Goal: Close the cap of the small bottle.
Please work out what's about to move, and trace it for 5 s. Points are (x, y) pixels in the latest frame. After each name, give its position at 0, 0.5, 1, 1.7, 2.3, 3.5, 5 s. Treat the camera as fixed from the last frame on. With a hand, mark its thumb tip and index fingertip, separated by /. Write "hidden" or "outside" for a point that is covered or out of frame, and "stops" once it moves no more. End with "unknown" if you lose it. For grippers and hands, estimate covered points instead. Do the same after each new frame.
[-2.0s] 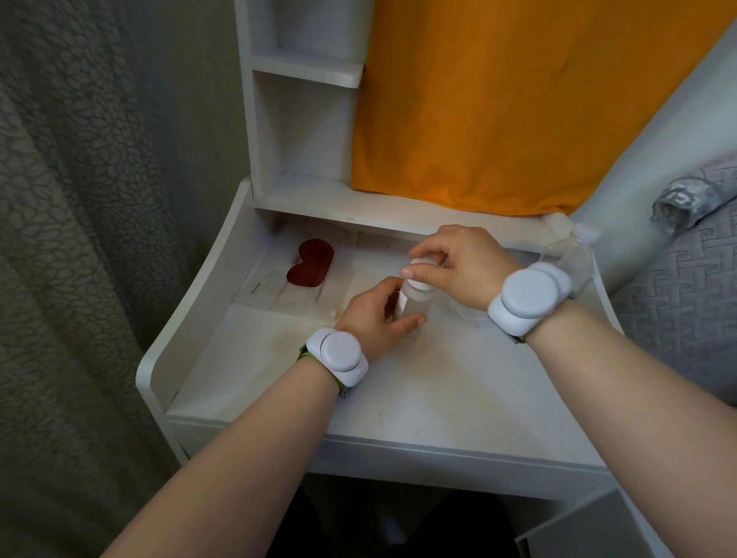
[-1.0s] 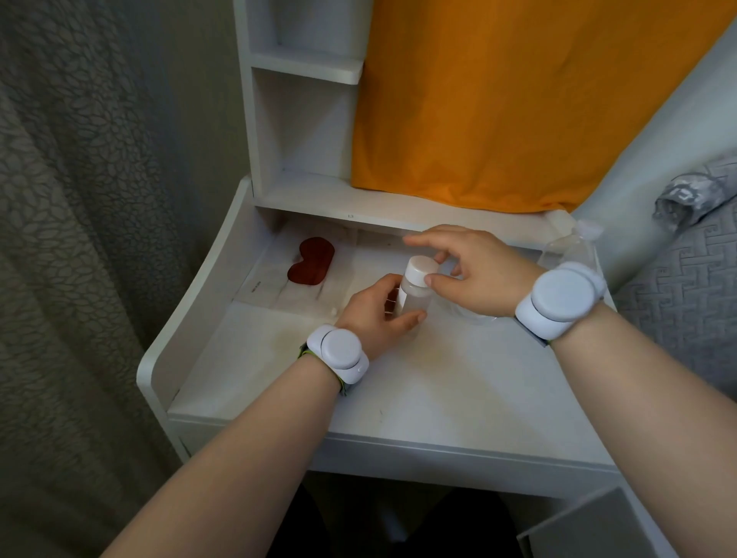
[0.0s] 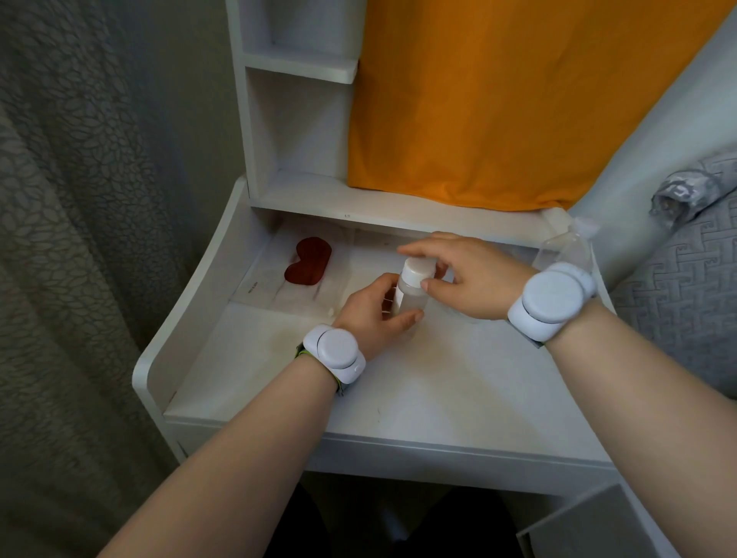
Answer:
small clear bottle: (410, 298) (411, 299) (409, 298) (413, 291) (435, 275) (493, 274) (502, 278)
white bottle cap: (418, 272) (418, 272) (414, 272) (425, 272) (449, 249) (514, 251) (527, 248)
clear plastic funnel: hidden hidden hidden hidden (478, 295) (516, 307) hidden
left hand: (419, 308)/(411, 284) (420, 310)/(412, 289) (417, 311)/(403, 294) (421, 309)/(411, 283) (442, 282)/(430, 260) (488, 279)/(468, 257) (426, 262)/(423, 266)
right hand: (419, 276)/(396, 245) (407, 274)/(404, 252) (396, 273)/(404, 257) (446, 273)/(454, 241) (502, 293)/(503, 293) (540, 296)/(546, 286) (497, 250)/(508, 224)

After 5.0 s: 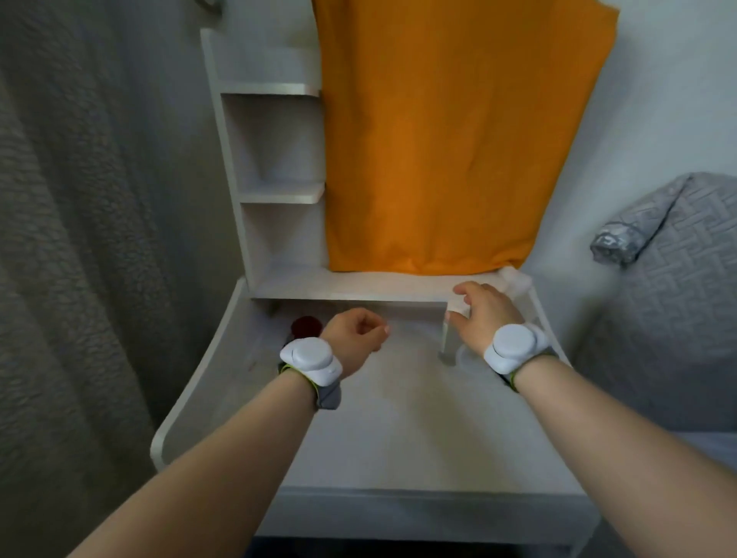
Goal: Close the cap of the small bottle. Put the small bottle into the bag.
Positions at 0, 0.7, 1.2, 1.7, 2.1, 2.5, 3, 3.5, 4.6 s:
small clear bottle: (453, 333) (402, 337) (363, 346) (356, 343) (356, 343) (356, 343) hidden hidden (333, 323)
white bottle cap: (457, 306) (404, 311) (362, 319) (345, 326) (345, 326) (345, 326) (345, 326) (345, 326) (347, 299)
translucent zip bag with red patch: (297, 334) (297, 334) (297, 344) (305, 353) (278, 361) (278, 367) (271, 394) (271, 385) (294, 386)
left hand: (388, 327)/(385, 330) (331, 350)/(314, 339) (304, 359)/(299, 365) (283, 363)/(276, 364) (253, 370)/(254, 368) (233, 386)/(227, 389) (235, 388)/(229, 399) (254, 371)/(244, 388) (298, 373)/(283, 397)
right hand: (447, 309)/(455, 287) (404, 317)/(402, 298) (358, 327)/(363, 305) (299, 357)/(290, 343) (254, 369)/(245, 357) (300, 335)/(299, 333) (318, 317)/(311, 315) (331, 321)/(332, 290) (331, 316)/(350, 291)

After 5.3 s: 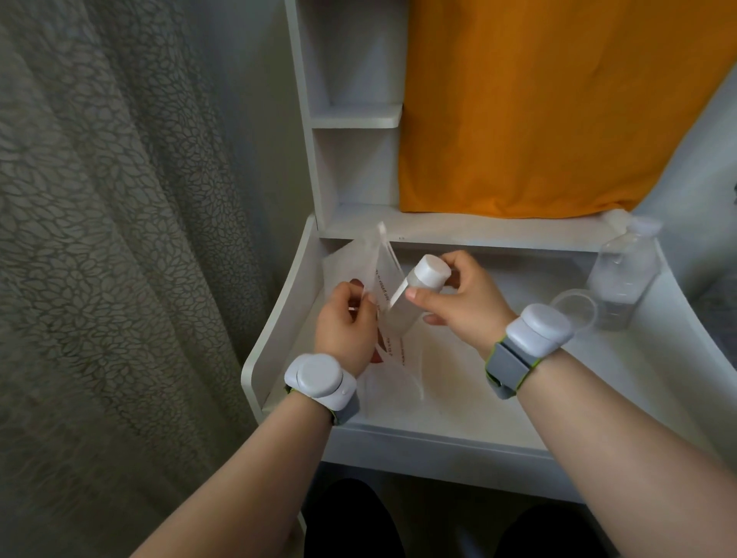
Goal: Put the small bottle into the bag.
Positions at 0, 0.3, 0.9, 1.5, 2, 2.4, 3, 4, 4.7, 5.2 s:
small clear bottle: (411, 299) (415, 317) (400, 314) (385, 319) (370, 324) (375, 323) (362, 345) (380, 345) (407, 313) (378, 321)
white bottle cap: (431, 272) (425, 287) (396, 285) hidden hidden hidden hidden hidden hidden (352, 300)
translucent zip bag with red patch: (378, 322) (400, 318) (400, 327) (393, 320) (386, 303) (389, 302) (374, 320) (386, 321) (404, 290) (390, 308)
left hand: (368, 289)/(371, 301) (388, 288)/(389, 306) (379, 294)/(385, 308) (358, 291)/(362, 265) (336, 227)/(342, 241) (334, 229)/(347, 243) (318, 237)/(327, 250) (376, 271)/(380, 274) (379, 274)/(324, 233) (376, 303)/(332, 283)
right hand: (406, 288)/(425, 267) (403, 300)/(420, 280) (402, 298)/(408, 279) (409, 279)/(382, 255) (400, 277)/(400, 278) (382, 240)/(379, 229) (386, 260)/(390, 268) (442, 270)/(447, 273) (447, 269)/(466, 281) (414, 321)/(411, 288)

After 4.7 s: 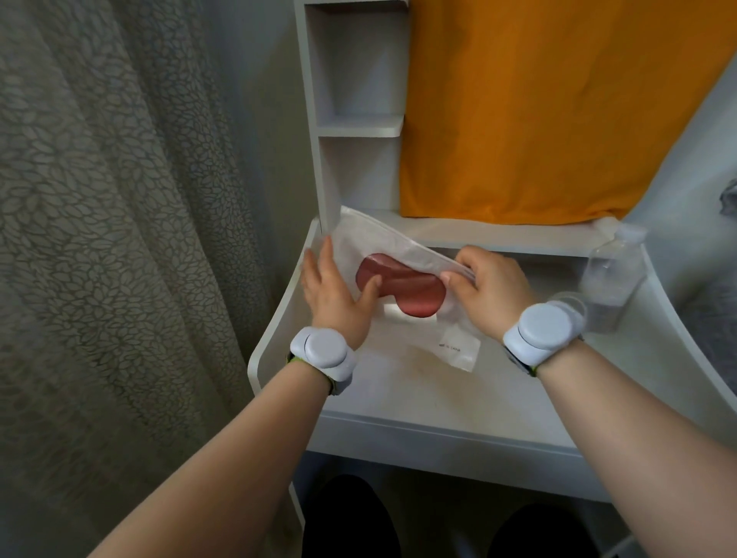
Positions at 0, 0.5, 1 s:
small clear bottle: (405, 311) (377, 318) hidden
translucent zip bag with red patch: (403, 289) (389, 307) (369, 325)
left hand: (379, 274)/(328, 235) (376, 302)/(334, 282) (365, 312)/(355, 289)
right hand: (444, 270)/(461, 281) (412, 319)/(410, 288) (394, 337)/(385, 314)

